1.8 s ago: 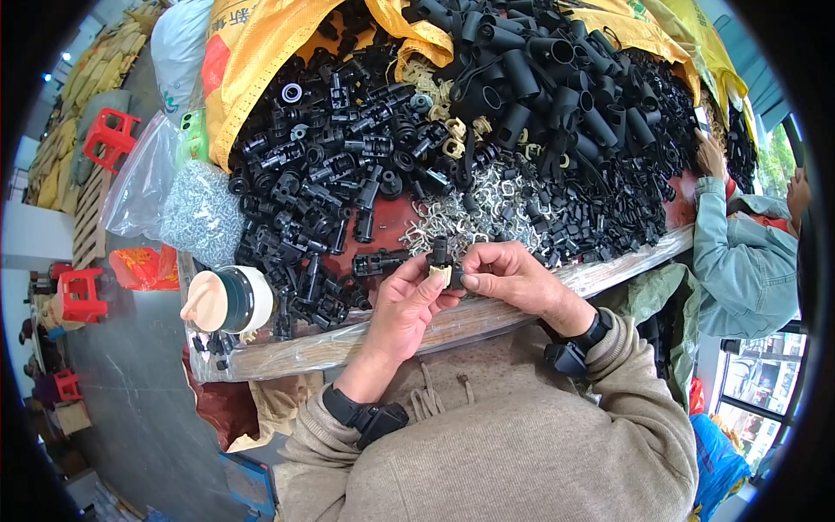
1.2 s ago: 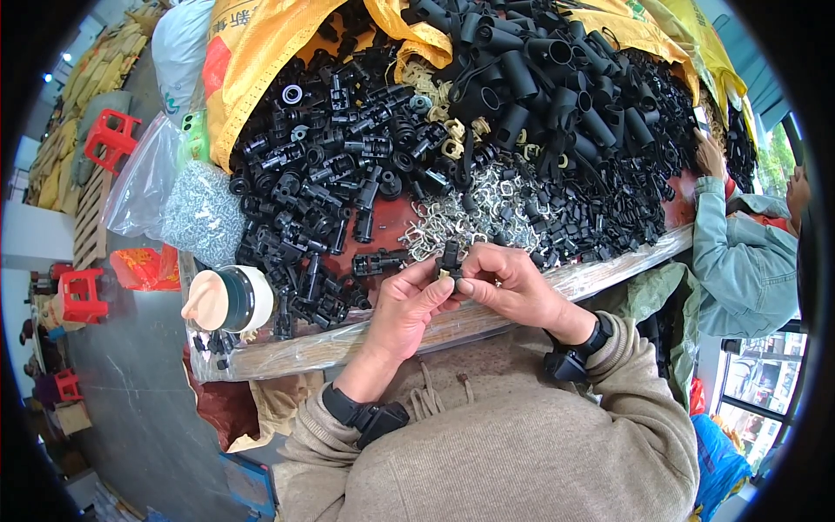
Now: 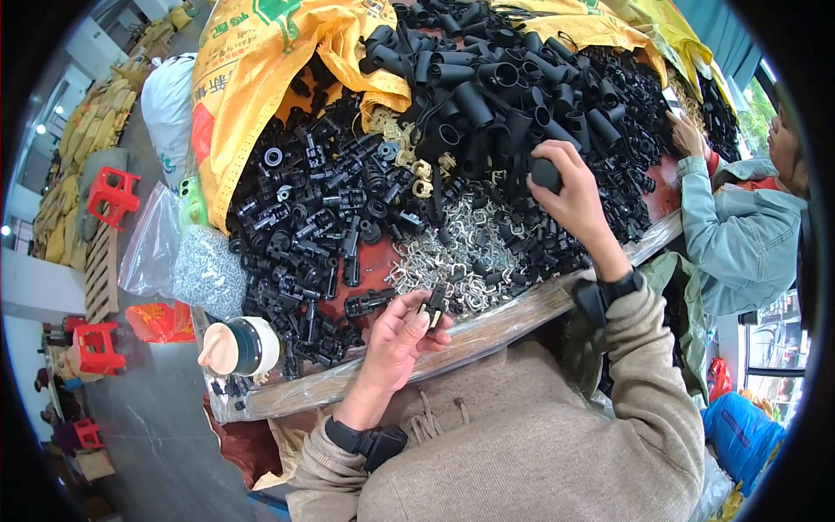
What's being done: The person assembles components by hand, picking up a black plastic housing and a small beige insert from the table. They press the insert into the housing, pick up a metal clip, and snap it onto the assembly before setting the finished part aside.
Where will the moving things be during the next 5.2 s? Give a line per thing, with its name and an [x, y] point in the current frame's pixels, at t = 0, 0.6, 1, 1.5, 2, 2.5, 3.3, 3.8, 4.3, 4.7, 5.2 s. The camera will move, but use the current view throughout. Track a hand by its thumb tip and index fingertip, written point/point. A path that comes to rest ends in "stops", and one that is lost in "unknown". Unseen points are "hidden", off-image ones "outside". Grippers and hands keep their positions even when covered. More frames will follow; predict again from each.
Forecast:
black plastic housing with beige insert: [436, 304] [442, 320] [444, 324] [451, 329] [459, 333] hidden hidden hidden hidden hidden hidden
black cylindrical sleeve: [545, 175] [484, 311] [481, 319] [493, 342] [480, 337] [486, 338] hidden hidden hidden hidden hidden
black plastic housing: [369, 303] [369, 303] [369, 303] [369, 303] [369, 303] [369, 303] [380, 313] [388, 321] [412, 317] [390, 322] [391, 325]
left hand: [421, 313]/[432, 297] [445, 326]/[452, 307] [451, 329]/[452, 308] [463, 332]/[454, 300] [473, 348]/[457, 295] [466, 343]/[451, 297] [373, 318]/[369, 297] [387, 320]/[387, 305] [435, 323]/[427, 309] [419, 319]/[409, 312] [419, 318]/[408, 317]
right hand: [537, 181]/[540, 149] [501, 337]/[482, 301] [481, 347]/[466, 312] [505, 392]/[435, 329] [503, 365]/[441, 316] [494, 328]/[454, 318] [613, 297]/[616, 279] [474, 286]/[471, 280] [465, 287]/[468, 281] [422, 313]/[428, 323] [424, 317]/[429, 331]

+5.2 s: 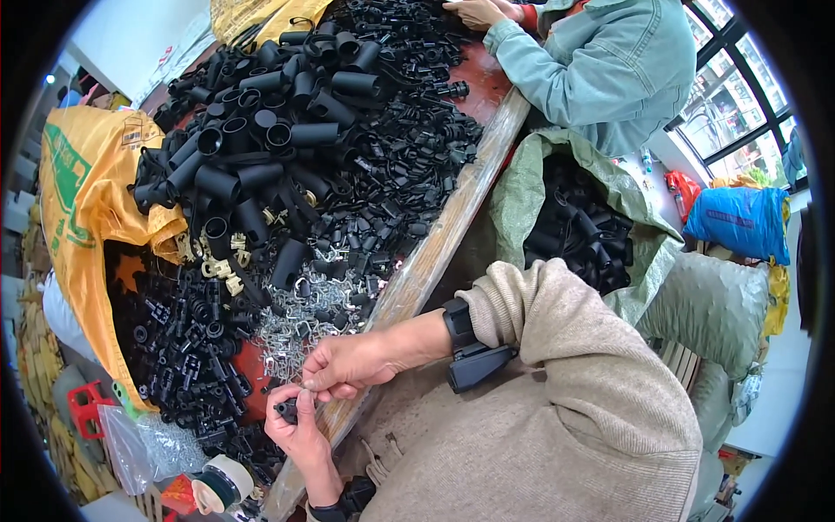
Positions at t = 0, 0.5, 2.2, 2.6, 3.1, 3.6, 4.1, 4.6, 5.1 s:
black plastic housing: [288, 410] [284, 411] [303, 393] [301, 393] [295, 380] [304, 373] [314, 370] [301, 376] [301, 373]
small metal clip: [304, 385] hidden [315, 377] [316, 366] [316, 369] hidden hidden hidden hidden
left hand: [305, 389]/[298, 393] [299, 390]/[295, 393] [322, 376]/[324, 379] [317, 373]/[320, 376] [282, 379]/[295, 354] [296, 381]/[312, 357] [327, 381]/[333, 354] [304, 386]/[309, 370] [297, 386]/[301, 371]
right hand: [304, 388]/[318, 396] [311, 394]/[314, 386] [323, 378]/[336, 382] [319, 365]/[321, 359] [321, 367]/[321, 362] [328, 381]/[318, 378] [340, 375]/[335, 372] [323, 295]/[319, 283] [331, 276]/[332, 268]

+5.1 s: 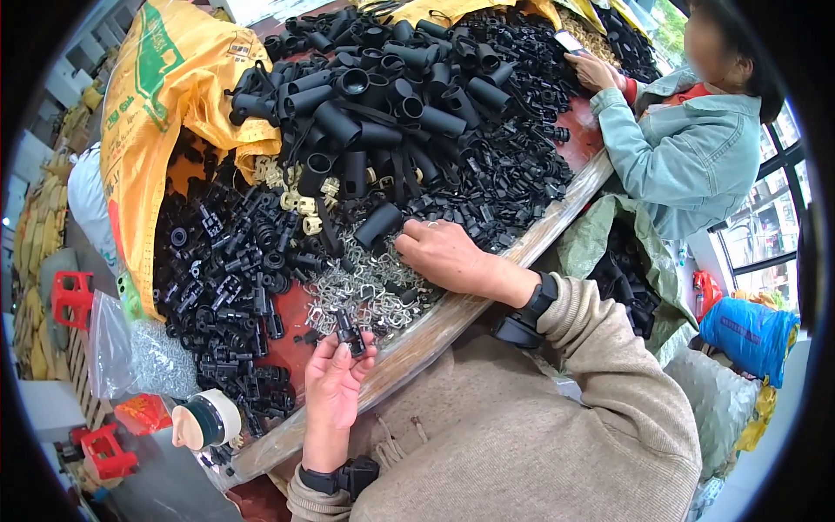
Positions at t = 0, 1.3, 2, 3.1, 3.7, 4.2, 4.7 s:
black plastic housing: [350, 334] [361, 328] [350, 322] [353, 323] [364, 326] stops
left hand: [341, 346]/[347, 333] [355, 346]/[358, 325] [342, 339]/[346, 321] [342, 340]/[351, 319] [355, 342]/[370, 324] [358, 342]/[371, 326] [361, 344]/[369, 327]
right hand: [408, 254]/[413, 247] [381, 332]/[386, 332] [377, 336]/[374, 325] [379, 318]/[386, 315] [386, 341]/[384, 334] [385, 341]/[383, 334] [381, 345]/[377, 333]

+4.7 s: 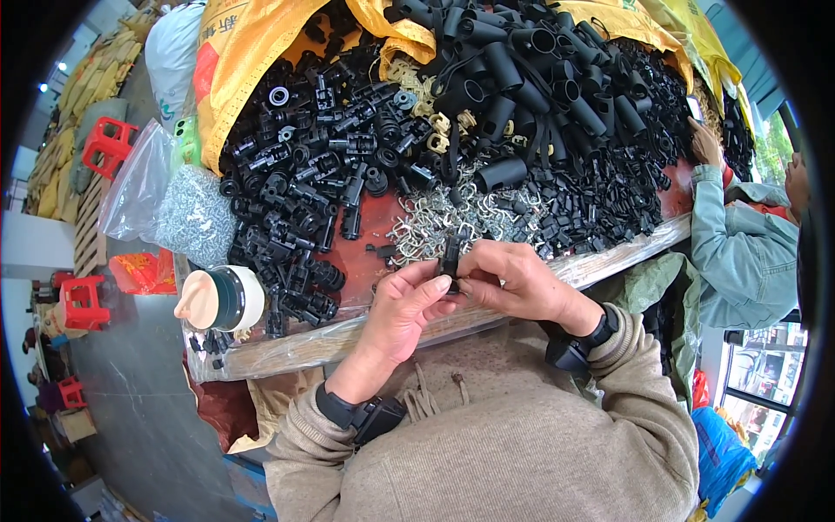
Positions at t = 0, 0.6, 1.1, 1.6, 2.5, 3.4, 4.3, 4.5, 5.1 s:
black plastic housing: [450, 261] [428, 254] [414, 254] [414, 257] [435, 257] stops
small beige insert: hidden [437, 140] [459, 211] [448, 271] [451, 264] [444, 270] [441, 269] [449, 265] [444, 273]
left hand: [443, 280]/[453, 266] [419, 270]/[427, 256] [409, 269]/[416, 253] [404, 271]/[412, 252] [426, 275]/[432, 257] [425, 275]/[432, 259] unknown
right hand: [466, 288]/[468, 275] [453, 157]/[447, 137] [462, 221]/[471, 204] [449, 280]/[455, 266] [457, 268]/[455, 266] [450, 272]/[449, 272] [449, 270]/[446, 272] [456, 264]/[452, 271] [448, 273]/[449, 268]

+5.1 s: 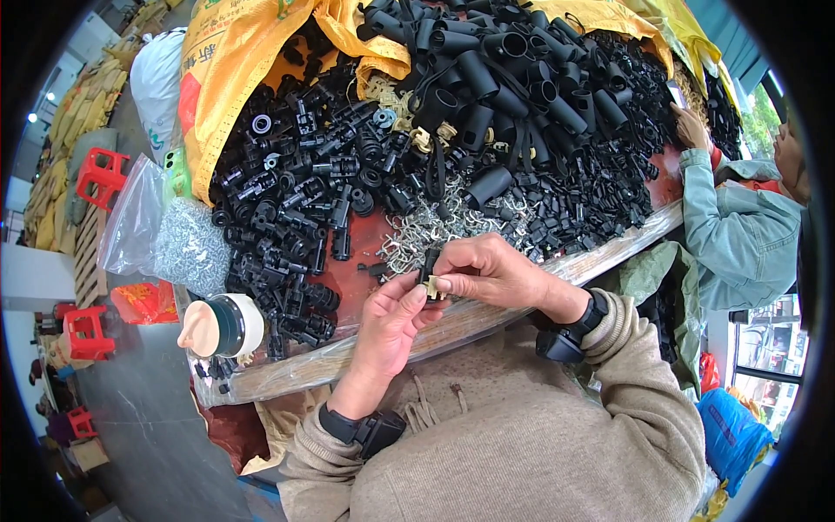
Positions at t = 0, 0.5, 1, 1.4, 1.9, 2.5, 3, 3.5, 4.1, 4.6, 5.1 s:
black plastic housing: [429, 273] [426, 274] [397, 268] [400, 266] [398, 266] [397, 266] [397, 266] [401, 266] [405, 267] [439, 267] [433, 264]
small beige insert: [434, 287] [428, 285] [401, 280] [403, 278] [401, 279] [401, 279] [401, 279] [405, 280] [409, 280] [443, 283] [436, 280]
small black plastic lever: hidden hidden hidden hidden hidden hidden hidden hidden [490, 220] [458, 254] [446, 271]
left hand: [415, 288]/[428, 273] [416, 287]/[428, 278] [387, 277]/[401, 275] stops
right hand: [438, 287]/[439, 281] [433, 291]/[442, 273] [509, 222]/[515, 210] [503, 226]/[508, 212] [498, 227]/[501, 215] [489, 231]/[493, 220] [487, 238]/[490, 224] [487, 239]/[490, 225] [497, 229]/[496, 221] [465, 255]/[462, 249] [454, 280]/[448, 266]

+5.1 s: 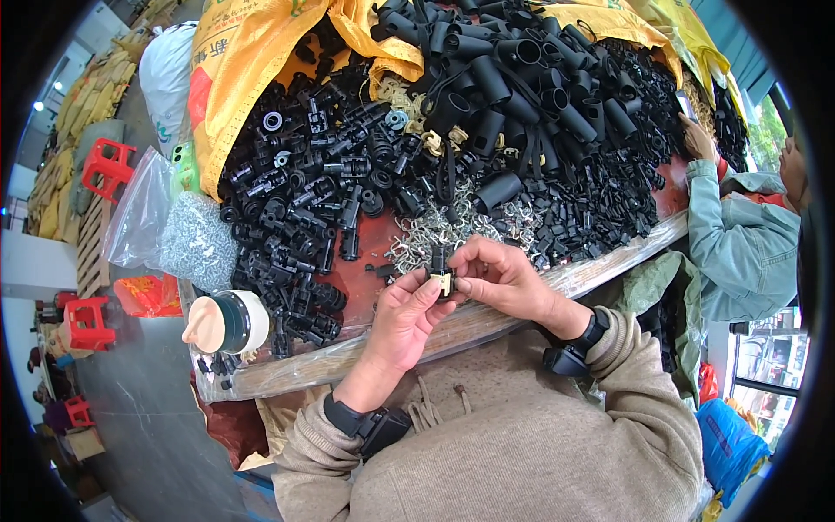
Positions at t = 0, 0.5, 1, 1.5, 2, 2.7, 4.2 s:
black plastic housing: [440, 268] [440, 269] [438, 267] [446, 269] [445, 283] [453, 298] [463, 296]
small beige insert: [442, 283] [443, 283] [439, 278] [440, 286] [442, 295] [444, 305] [450, 299]
small black plastic lever: [453, 274] [452, 275] [446, 278] [451, 271] [449, 271] [461, 292] hidden
black cylindrical sleeve: [497, 192] [497, 192] [497, 192] [497, 192] [497, 192] [497, 209] [512, 277]
left hand: [431, 280]/[440, 272] [432, 282]/[440, 272] [431, 280]/[435, 269] [437, 283]/[452, 275] [430, 280]/[456, 284] [437, 284]/[458, 291] [459, 303]/[461, 289]
right hand: [460, 284]/[455, 269] [455, 287]/[455, 276] [451, 294]/[457, 287] [452, 284]/[456, 272] [467, 271]/[465, 246] [498, 233]/[493, 190] [512, 300]/[494, 265]

